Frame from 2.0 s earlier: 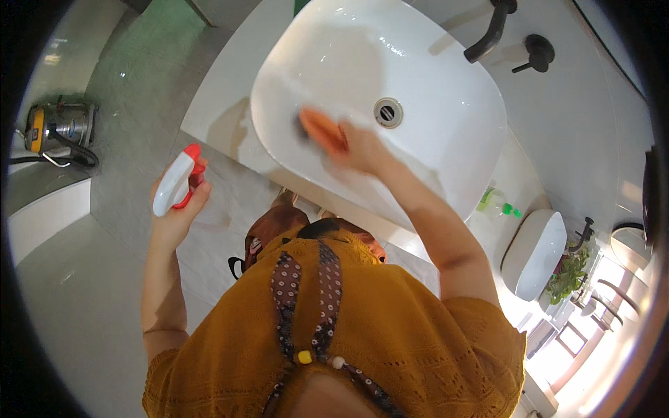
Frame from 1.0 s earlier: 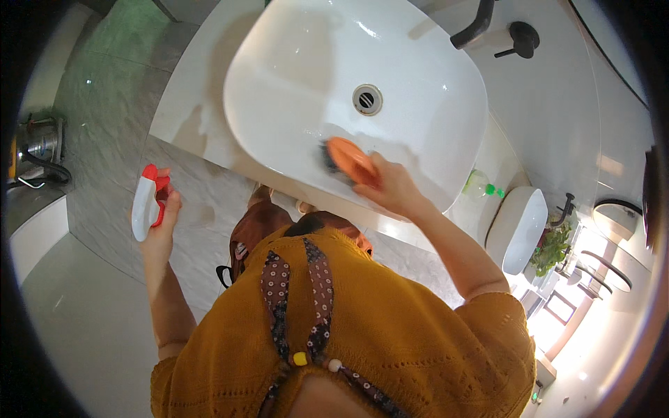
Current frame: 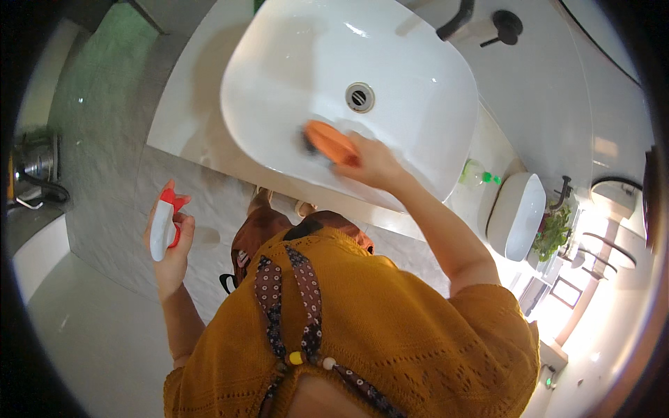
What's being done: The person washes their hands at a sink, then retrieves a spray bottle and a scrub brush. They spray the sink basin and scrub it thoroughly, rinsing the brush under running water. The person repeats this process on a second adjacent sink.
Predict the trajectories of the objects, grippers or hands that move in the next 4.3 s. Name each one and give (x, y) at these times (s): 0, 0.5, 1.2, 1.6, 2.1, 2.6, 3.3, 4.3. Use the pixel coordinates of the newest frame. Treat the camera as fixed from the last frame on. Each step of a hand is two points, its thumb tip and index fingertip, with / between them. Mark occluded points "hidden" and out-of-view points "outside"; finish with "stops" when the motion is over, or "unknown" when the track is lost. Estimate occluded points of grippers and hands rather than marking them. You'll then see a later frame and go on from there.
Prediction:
white spray bottle with red trigger: (180, 229) (194, 209) (172, 230) (177, 228) (172, 230) (187, 228) (178, 232) (180, 234)
orange scrub brush: (330, 143) (415, 63) (290, 47) (400, 65) (449, 48) (392, 65) (301, 36) (353, 160)
left hand: (189, 217)/(176, 190) (205, 197)/(196, 169) (182, 216)/(166, 193) (186, 214)/(168, 187) (179, 219)/(156, 189) (194, 215)/(178, 189) (188, 216)/(171, 195) (190, 220)/(174, 199)
right hand: (339, 168)/(345, 144) (414, 79)/(425, 74) (299, 74)/(315, 57) (395, 80)/(413, 75) (464, 45)/(472, 41) (403, 68)/(404, 74) (317, 48)/(330, 36) (359, 179)/(367, 155)

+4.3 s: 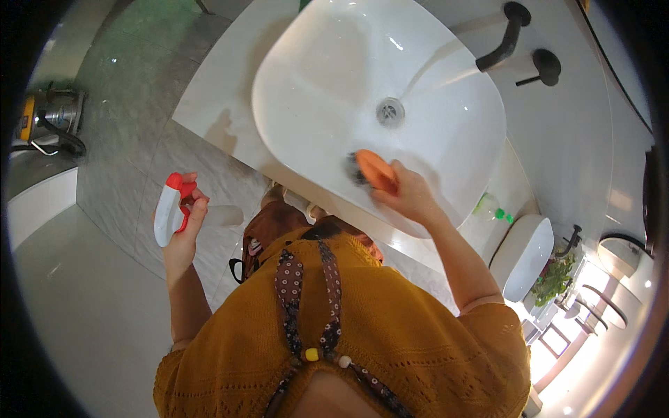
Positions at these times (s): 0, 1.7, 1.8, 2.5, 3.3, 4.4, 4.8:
white spray bottle with red trigger: (191, 212) (195, 191) (195, 192) (203, 190) (214, 198) (228, 213) (224, 240)
orange scrub brush: (373, 171) (424, 154) (413, 161) (441, 78) (461, 91) (466, 61) (443, 74)
black faucet lever handle: (542, 69) (542, 69) (542, 69) (542, 69) (542, 69) (514, 62) (520, 58)
left hand: (203, 200)/(192, 177) (207, 183)/(200, 158) (207, 184)/(201, 159) (217, 184)/(211, 160) (227, 189)/(220, 166) (243, 202)/(238, 174) (232, 224)/(221, 197)
right hand: (376, 191)/(387, 169) (416, 170)/(433, 162) (410, 179)/(425, 169) (435, 94)/(450, 96) (443, 93)/(459, 101) (493, 59)/(496, 49) (444, 83)/(451, 73)

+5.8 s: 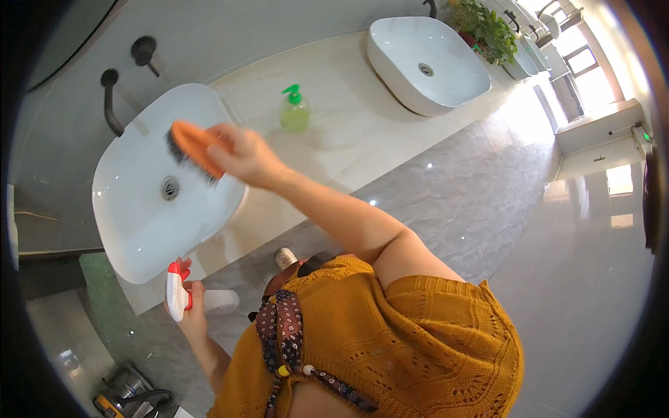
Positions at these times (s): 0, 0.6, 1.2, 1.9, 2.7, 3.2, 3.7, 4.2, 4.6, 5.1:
white spray bottle with red trigger: (194, 297) (402, 141) (383, 95) (429, 114) (430, 164) (417, 141) (414, 142) (414, 138) (406, 136) (405, 137)
orange scrub brush: (197, 149) (425, 79) (442, 89) (459, 77) (365, 62) (407, 43) (407, 47) (398, 114) (418, 44) (396, 102)
left hand: (196, 282)/(178, 262) (406, 117)/(394, 87) (396, 69)/(388, 54) (429, 100)/(422, 97) (423, 156)/(405, 157) (411, 136)/(396, 132) (405, 131)/(389, 128) (404, 127)/(387, 124) (395, 122)/(375, 122) (393, 127)/(377, 124)
right hand: (213, 151)/(213, 138) (425, 83)/(427, 77) (445, 90)/(444, 88) (466, 82)/(461, 70) (372, 67)/(368, 58) (411, 51)/(409, 40) (416, 53)/(407, 40) (412, 118)/(391, 106) (422, 49)/(416, 37) (405, 106)/(390, 91)

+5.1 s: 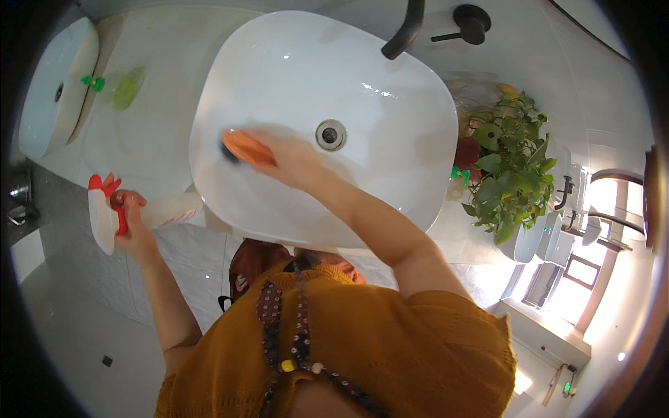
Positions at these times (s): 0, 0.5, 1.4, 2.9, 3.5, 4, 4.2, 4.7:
white spray bottle with red trigger: (139, 214) (133, 213) (139, 220) (140, 216) (140, 221) (144, 220) (144, 219) (160, 201)
orange scrub brush: (247, 149) (369, 145) (361, 144) (329, 163) (330, 147) (326, 139) (325, 149) (333, 175)
left hand: (129, 194)/(111, 177) (126, 189)/(108, 172) (135, 199)/(109, 179) (136, 197)/(117, 176) (136, 200)/(113, 181) (140, 201)/(116, 182) (143, 200)/(117, 179) (179, 193)/(173, 156)
right hand: (258, 163)/(251, 130) (374, 158)/(371, 128) (370, 165)/(366, 130) (331, 175)/(337, 149) (330, 164)/(336, 147) (324, 153)/(332, 129) (326, 162)/(332, 136) (335, 192)/(343, 156)

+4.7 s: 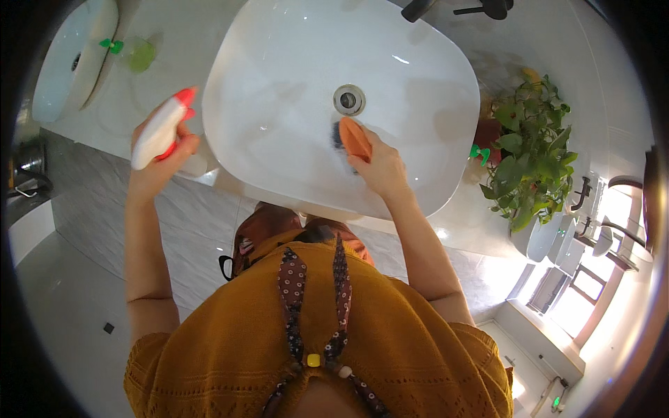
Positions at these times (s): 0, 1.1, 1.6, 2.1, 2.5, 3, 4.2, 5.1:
white spray bottle with red trigger: (171, 144) (266, 110) (264, 104) (268, 97) (262, 96) (141, 132) (130, 148) (129, 145)
orange scrub brush: (353, 141) (378, 145) (377, 143) (377, 143) (378, 141) (363, 126) (350, 95) (359, 89)
left hand: (192, 138)/(191, 101) (324, 111)/(314, 95) (329, 104)/(319, 90) (340, 95)/(332, 81) (335, 84)/(323, 71) (144, 100)/(132, 76) (126, 126)/(108, 108) (123, 119)/(104, 104)
right hand: (353, 159)/(364, 124) (379, 165)/(394, 138) (377, 164)/(393, 136) (378, 162)/(394, 134) (379, 158)/(394, 129) (370, 144)/(376, 117) (341, 112)/(361, 89) (352, 95)/(362, 79)

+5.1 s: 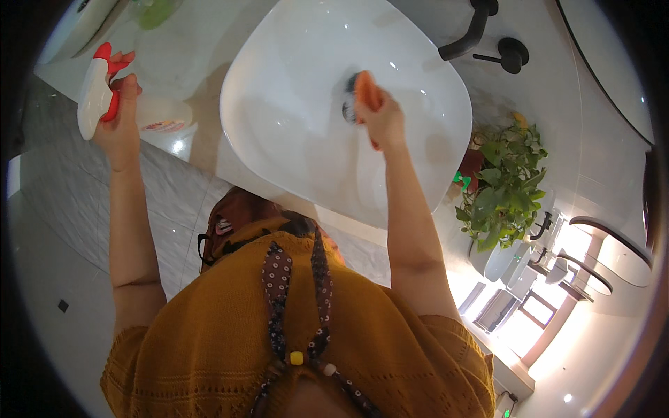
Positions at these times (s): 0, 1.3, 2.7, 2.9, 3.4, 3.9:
orange scrub brush: (366, 100) (377, 114) (351, 127) (370, 111) (356, 109) (360, 159)
left hand: (131, 72)/(115, 48) (130, 76)/(114, 52) (124, 83)/(105, 60) (127, 81)/(108, 57) (130, 80)/(112, 56) (127, 80)/(106, 60)
right hand: (360, 106)/(370, 92) (374, 127)/(386, 103) (351, 139)/(361, 114) (364, 123)/(378, 99) (355, 121)/(370, 101) (366, 142)/(362, 117)

